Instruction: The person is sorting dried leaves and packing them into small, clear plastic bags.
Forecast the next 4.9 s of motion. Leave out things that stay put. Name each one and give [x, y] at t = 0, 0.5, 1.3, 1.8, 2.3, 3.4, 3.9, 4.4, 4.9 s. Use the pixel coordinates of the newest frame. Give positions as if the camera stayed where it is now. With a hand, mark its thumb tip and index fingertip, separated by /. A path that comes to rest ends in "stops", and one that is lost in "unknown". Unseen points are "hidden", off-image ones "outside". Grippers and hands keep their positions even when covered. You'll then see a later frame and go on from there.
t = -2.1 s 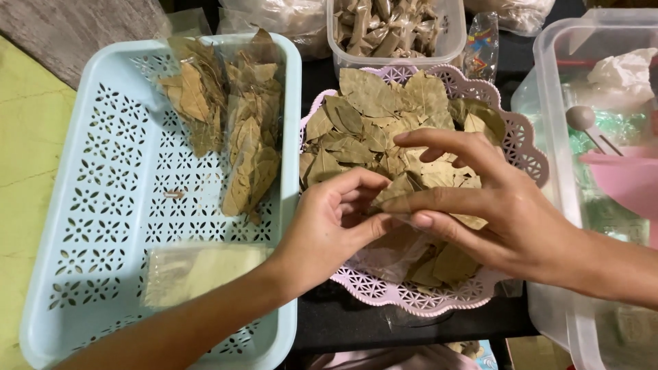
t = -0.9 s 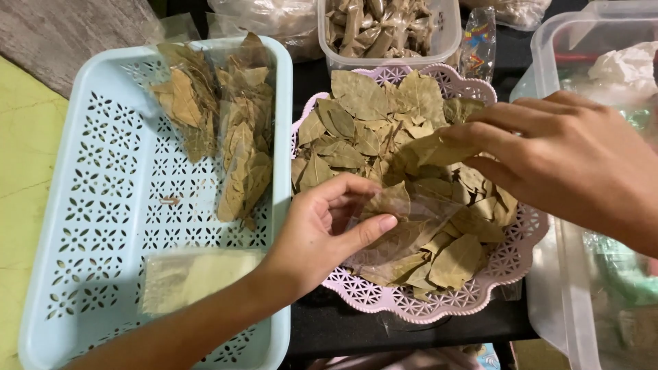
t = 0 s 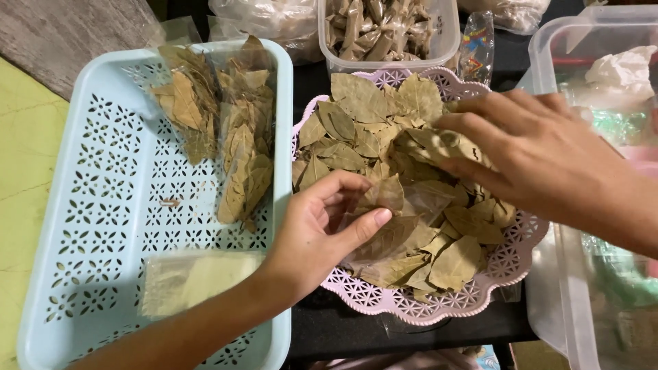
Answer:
clear plastic bag of bay leaves: [393, 222] [392, 224] [394, 224] [395, 226] [393, 225] [372, 209] [374, 213] [372, 199] [372, 198]
small bunch of dried bay leaves: hidden hidden hidden hidden hidden [433, 149] [425, 165] [418, 160] [412, 155]
left hand: [382, 221]/[379, 204] [385, 223]/[379, 201] [381, 224]/[380, 203] [385, 225]/[384, 204] [383, 227]/[382, 207] [366, 207]/[362, 185] [363, 204]/[375, 187] [362, 190]/[366, 174] [362, 200]/[359, 180]
right hand: [448, 169]/[439, 120] [430, 212]/[388, 166] [429, 204]/[407, 177] [421, 221]/[383, 164] [427, 202]/[389, 164] [455, 155]/[435, 139] [454, 168]/[423, 161] [438, 204]/[417, 184] [418, 171]/[398, 134]

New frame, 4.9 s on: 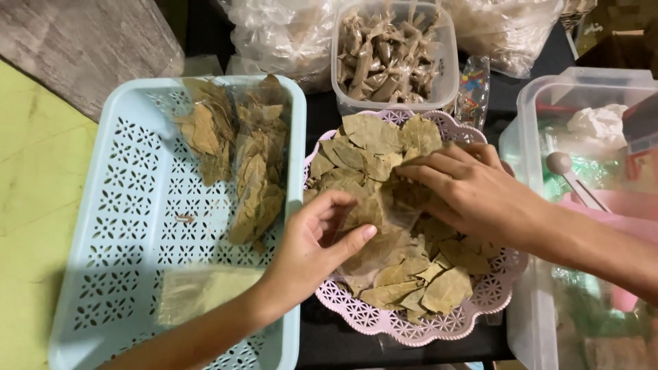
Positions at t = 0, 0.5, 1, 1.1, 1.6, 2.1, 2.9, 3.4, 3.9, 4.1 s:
clear plastic bag of bay leaves: [376, 234] [372, 242] [376, 249] [376, 250] [379, 254] [381, 252] [388, 252] [388, 255] [387, 258] [382, 258]
small bunch of dried bay leaves: [411, 190] [429, 200] [436, 180] [432, 183] [424, 196] [399, 220] [400, 209] [398, 219] stops
left hand: [368, 236]/[365, 216] [368, 240]/[362, 216] [373, 242]/[366, 216] [374, 244]/[369, 218] [378, 247]/[372, 224] [377, 247]/[373, 226] [374, 261]/[378, 214] [375, 258]/[376, 213] [378, 262]/[382, 223] [379, 263]/[384, 221]
right hand: [416, 205]/[400, 170] [462, 195]/[448, 176] [474, 178]/[470, 154] [468, 182]/[466, 162] [459, 195]/[467, 180] [430, 228]/[429, 212] [455, 201]/[444, 190] [446, 214]/[439, 202] [419, 247]/[404, 229] [416, 248]/[391, 229]

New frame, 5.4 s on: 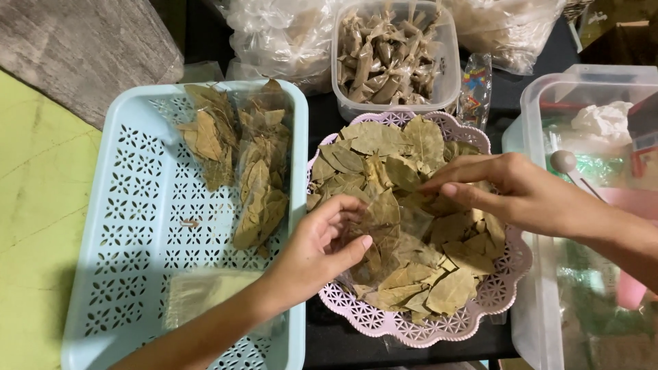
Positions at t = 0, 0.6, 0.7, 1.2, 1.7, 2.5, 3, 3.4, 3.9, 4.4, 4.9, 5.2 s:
clear plastic bag of bay leaves: [385, 242] [384, 236] [384, 236] [388, 241] [390, 243] [390, 251] [393, 258] [395, 255] [389, 242] [377, 215] [373, 232] [383, 232]
long dried bay leaves: hidden [422, 187] [424, 186] [443, 186] [449, 181] [422, 204] [408, 224] [399, 228] hidden hidden hidden hidden
left hand: [369, 246]/[372, 219] [370, 243]/[370, 213] [369, 243]/[370, 212] [371, 247]/[375, 212] [372, 247]/[375, 215] [376, 253]/[377, 217] [381, 257]/[385, 219] [383, 261]/[387, 220] [374, 246]/[373, 216] [358, 223]/[348, 190] [361, 227]/[357, 202] [367, 241]/[362, 209]
right hand: [447, 193]/[421, 195] [439, 201]/[432, 178] [445, 209]/[443, 189] [483, 192]/[480, 169] [496, 183]/[488, 158] [471, 204]/[461, 182] [452, 223]/[423, 215] [433, 235]/[422, 224] [432, 230]/[420, 214] [447, 191]/[426, 180] [452, 211]/[437, 194] [450, 207]/[434, 189]

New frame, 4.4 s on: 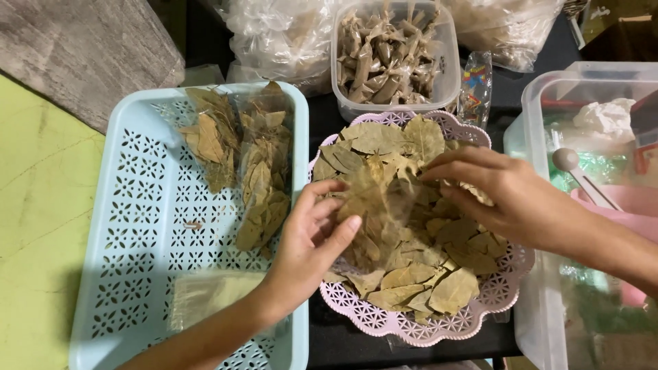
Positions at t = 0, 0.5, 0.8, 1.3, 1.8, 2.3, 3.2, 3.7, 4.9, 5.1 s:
clear plastic bag of bay leaves: [375, 216] [372, 232] [382, 233] [380, 236] [383, 242] [388, 244] [389, 252] [394, 260] [400, 237] [404, 230]
few pale dried bay leaves: hidden hidden [432, 179] [426, 188] [446, 173] [440, 191] [413, 220] [396, 233] hidden hidden
left hand: [356, 224]/[346, 192] [360, 228]/[355, 203] [366, 241]/[361, 210] [366, 240]/[363, 207] [371, 246]/[367, 211] [374, 251]/[373, 213] [377, 254]/[375, 217] [381, 261]/[384, 229] [370, 239]/[375, 209] [383, 252]/[382, 210]
right hand: [446, 191]/[425, 180] [451, 210]/[436, 193] [449, 207]/[433, 189] [434, 224]/[413, 201] [476, 175]/[472, 148] [471, 208]/[463, 175] [450, 228]/[448, 219] [428, 255]/[426, 243] [441, 219]/[437, 218] [446, 218]/[446, 218]

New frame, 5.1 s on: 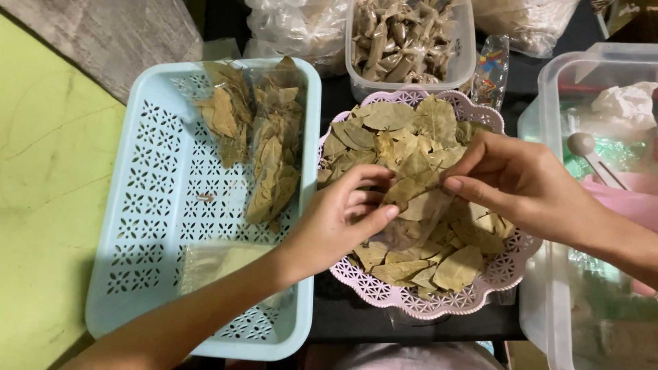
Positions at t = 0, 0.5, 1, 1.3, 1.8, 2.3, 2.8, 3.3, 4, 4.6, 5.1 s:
clear plastic bag of bay leaves: [415, 200] [380, 161] [218, 117] [227, 131] [233, 124] stops
empty clear plastic bag: hidden hidden hidden hidden hidden hidden [226, 280] [226, 280] [231, 285] [384, 249] [397, 225]
left hand: [394, 216]/[394, 179] [356, 160]/[356, 148] [202, 119]/[203, 108] [210, 137]/[208, 120] [223, 130]/[206, 106] [222, 136]/[204, 99] [219, 140]/[194, 98] [272, 256]/[276, 242] [264, 253]/[262, 258] [396, 229]/[394, 223] [396, 234]/[400, 195]
right hand: [458, 189]/[457, 190] [476, 164]/[459, 146] [458, 174]/[441, 174] [453, 183]/[436, 186] [448, 188]/[431, 189] [446, 190]/[430, 192] [444, 192]/[428, 192] [441, 198]/[427, 200] [439, 203]/[425, 202] [438, 249]/[414, 197] [444, 226]/[422, 190]

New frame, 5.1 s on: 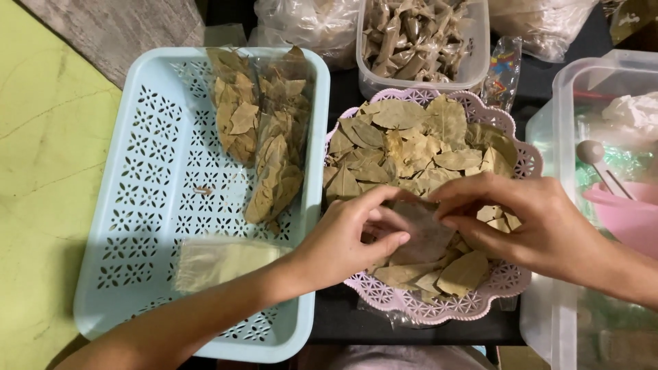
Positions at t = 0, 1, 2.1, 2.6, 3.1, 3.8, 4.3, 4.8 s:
empty clear plastic bag: [416, 231] [420, 222] [424, 216] [424, 216] [422, 211] [429, 211] [428, 221] [432, 224]
yellowish dried bay leaves: hidden hidden hidden [460, 168] [459, 172] [480, 172] [479, 196] [464, 209]
left hand: [406, 237]/[410, 198] [407, 249]/[412, 217] [410, 246]/[411, 232] [407, 246]/[411, 233] [407, 246]/[410, 229] [407, 247]/[416, 227] stops
right hand: [455, 232]/[436, 193] [446, 246]/[422, 229] [478, 203]/[466, 182] [477, 186]/[463, 136] [480, 183]/[463, 143] [508, 177]/[502, 148] [506, 198]/[494, 169] [486, 219]/[472, 194]

